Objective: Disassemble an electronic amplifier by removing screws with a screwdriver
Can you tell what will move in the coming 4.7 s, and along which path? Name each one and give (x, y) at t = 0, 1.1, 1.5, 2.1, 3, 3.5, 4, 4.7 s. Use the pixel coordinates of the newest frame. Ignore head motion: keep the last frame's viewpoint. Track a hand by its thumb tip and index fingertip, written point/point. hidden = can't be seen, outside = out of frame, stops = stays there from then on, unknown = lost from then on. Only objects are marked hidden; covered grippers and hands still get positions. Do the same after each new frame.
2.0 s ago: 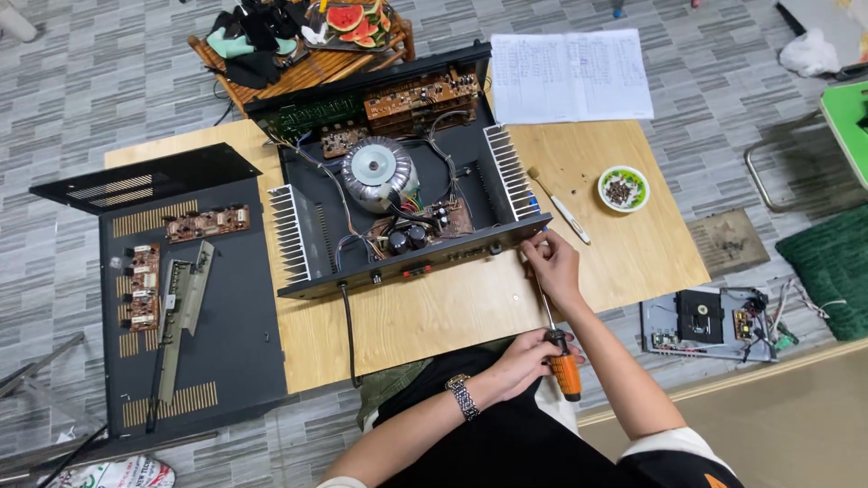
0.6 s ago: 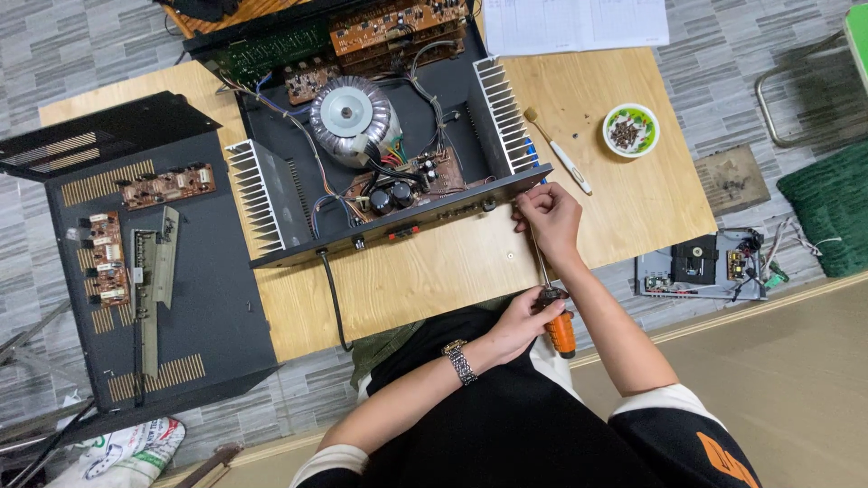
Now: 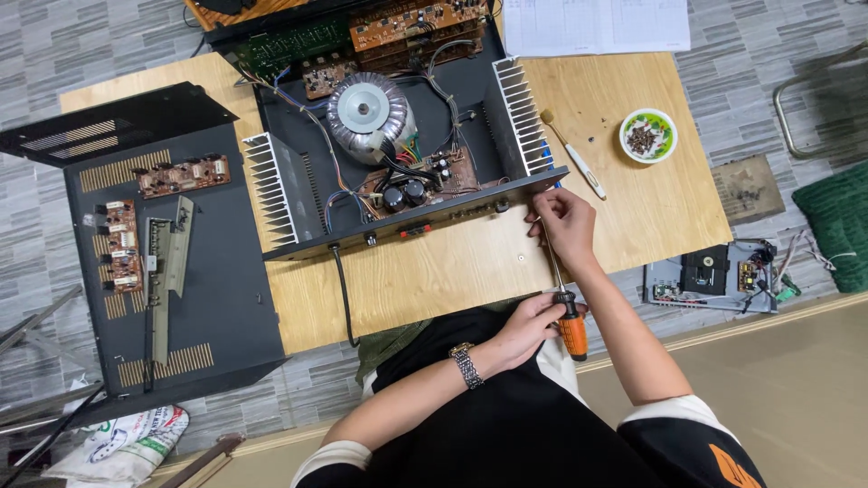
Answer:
orange-handled screwdriver: (566, 305) (547, 307) (564, 314) (571, 320) (570, 321) (566, 321) stops
finned aluminium heat sink: (517, 118) (517, 118) (517, 118) (517, 118) (517, 118) (514, 115) (572, 56) (587, 19)
left hand: (573, 304)/(580, 294) (563, 300)/(556, 304) (575, 305)/(581, 309) (574, 312)/(585, 307) (573, 315)/(584, 313) (569, 315)/(582, 313) stops
right hand: (536, 200)/(531, 204) (529, 204)/(537, 203) (539, 199)/(533, 204) (611, 180)/(610, 174) (572, 109)/(600, 88) (506, 118)/(519, 71) (582, 45)/(610, 14) (597, 6)/outside

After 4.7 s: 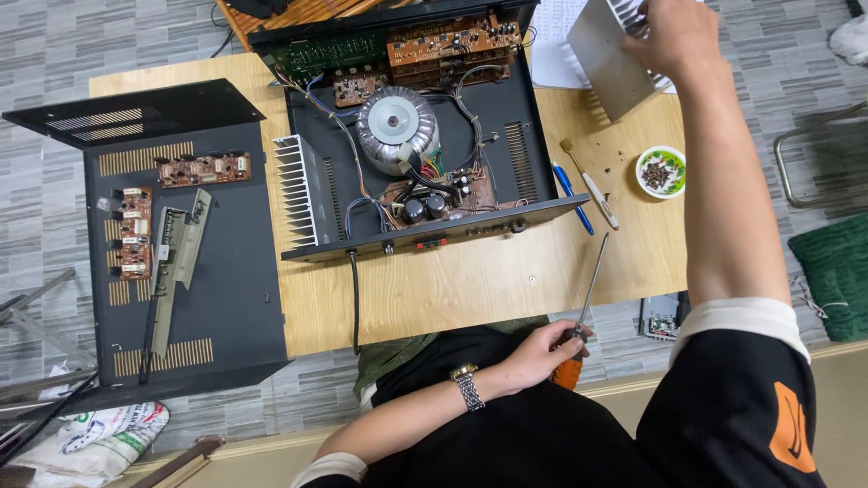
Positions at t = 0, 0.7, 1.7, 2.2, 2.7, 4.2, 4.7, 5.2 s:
orange-handled screwdriver: (575, 340) (568, 327) (513, 289) (513, 275) (507, 268) (322, 385) (323, 381) (336, 378)
finned aluminium heat sink: (617, 54) (577, 55) (488, 92) stops
left hand: (581, 340)/(589, 336) (577, 337)/(573, 312) (520, 299)/(511, 275) (494, 312)/(489, 295) (400, 322)/(405, 318) (304, 283)/(302, 270) (304, 282)/(303, 270) (318, 310)/(312, 318)
right hand: (629, 43)/(644, 27) (574, 18)/(598, 9) (524, 329)/(522, 274) (519, 285)/(515, 266) (526, 277)/(515, 261) (317, 389)/(311, 393) (322, 386)/(314, 387) (336, 384)/(337, 384)

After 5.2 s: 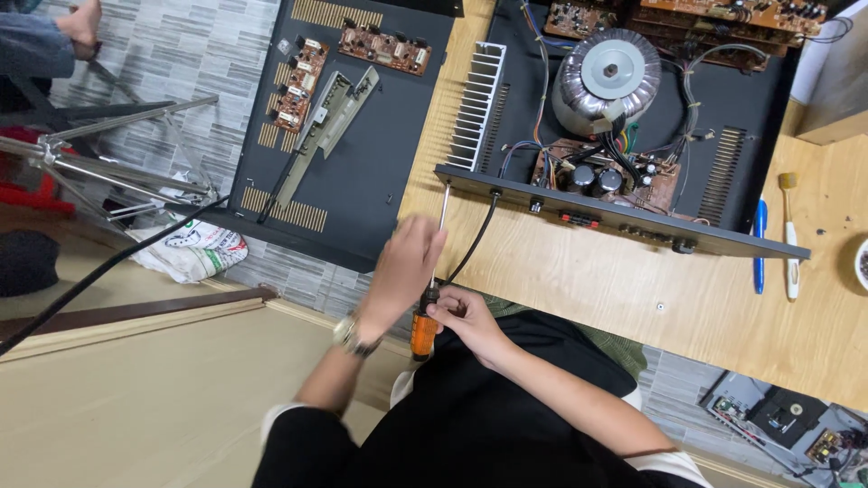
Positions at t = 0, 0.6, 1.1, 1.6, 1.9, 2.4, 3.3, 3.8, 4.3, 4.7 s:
left hand: (451, 234)/(439, 238) (432, 342)/(420, 335) (425, 341)/(424, 333) (425, 350)/(423, 331) (415, 343)/(419, 327) (409, 337)/(418, 321) (398, 327)/(411, 301) (402, 327)/(412, 302) (416, 326)/(419, 316) (413, 319)/(429, 309)
right hand: (428, 308)/(426, 307) (418, 306)/(411, 300) (417, 306)/(412, 298) (416, 309)/(427, 303) (423, 309)/(408, 294) (416, 309)/(428, 309) (429, 306)/(411, 284) (426, 307)/(413, 285) (418, 308)/(426, 292) (430, 308)/(416, 285)

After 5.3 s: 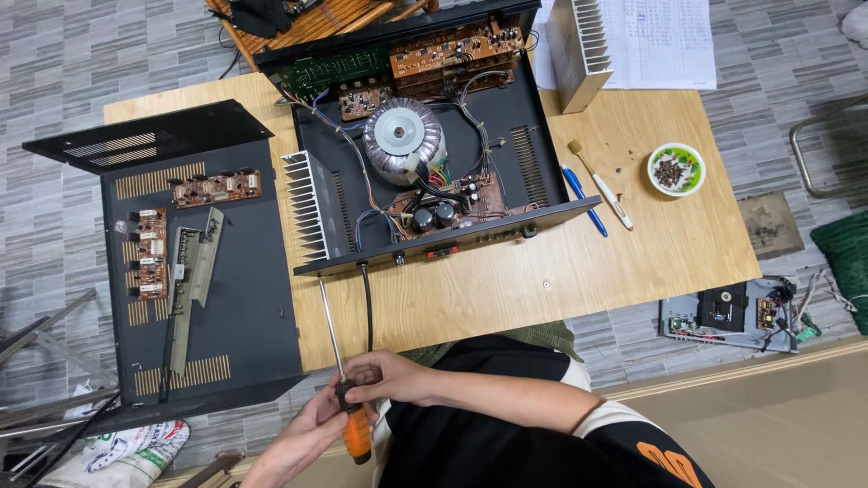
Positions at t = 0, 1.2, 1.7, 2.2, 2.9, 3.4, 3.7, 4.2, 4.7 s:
orange-handled screwdriver: (349, 397) (347, 400) (350, 402) (355, 391) (357, 414) (359, 407) (351, 401) (352, 386) (352, 387)
left hand: (342, 413)/(341, 375) (335, 397)/(354, 371) (328, 308)/(309, 312) (326, 281)/(316, 286) (305, 310)/(302, 316) (249, 339)/(243, 342) (247, 348)/(241, 345) (346, 395)/(331, 416) (365, 428)/(335, 448)
right hand: (346, 399)/(331, 390) (346, 392)/(340, 379) (337, 388)/(334, 372) (352, 396)/(333, 360) (356, 432)/(333, 400) (355, 416)/(343, 396) (344, 409)/(334, 389) (349, 391)/(337, 371) (343, 392)/(333, 372)

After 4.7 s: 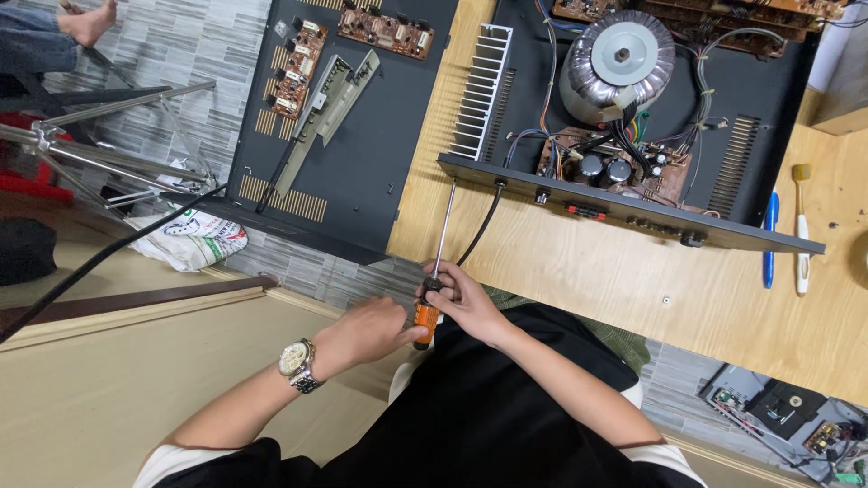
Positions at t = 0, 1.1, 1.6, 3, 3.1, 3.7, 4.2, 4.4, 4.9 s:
left hand: (427, 334)/(389, 335) (426, 316)/(406, 310) (428, 313)/(418, 310) (426, 287)/(438, 286) (429, 286)/(442, 288) (419, 281)/(428, 270) (442, 289)/(448, 286) (439, 286)/(437, 270) (448, 287)/(446, 268)
right hand: (422, 294)/(419, 271) (432, 303)/(433, 281) (432, 314)/(418, 307) (427, 328)/(409, 316) (427, 329)/(412, 319) (430, 330)/(424, 316) (425, 325)/(420, 314) stops

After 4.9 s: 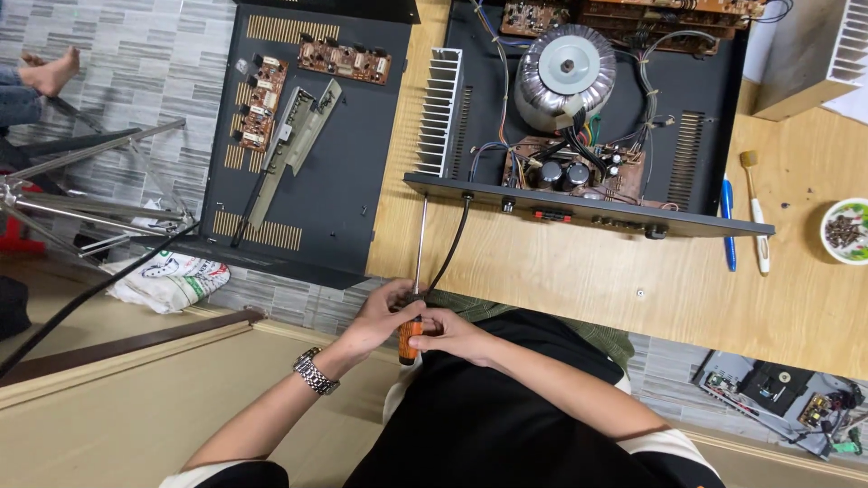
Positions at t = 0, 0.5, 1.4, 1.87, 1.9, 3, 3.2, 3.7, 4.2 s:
orange-handled screwdriver: (412, 309) (416, 315) (421, 318) (430, 334) stops
finned aluminium heat sink: (439, 113) (439, 113) (439, 113) (439, 113) (439, 113) (439, 113) (439, 113) (443, 107) (391, 70)
left hand: (427, 302)/(425, 283) (423, 293)/(415, 287) (432, 202)/(424, 200) (430, 197)/(426, 202) (430, 197)/(428, 203) (311, 221)/(312, 231) (360, 167)/(341, 182) (456, 120)/(432, 70) (401, 77)/(387, 13)
right hand: (408, 345)/(399, 326) (409, 345)/(408, 319) (409, 352)/(428, 332) (423, 372)/(444, 352) stops

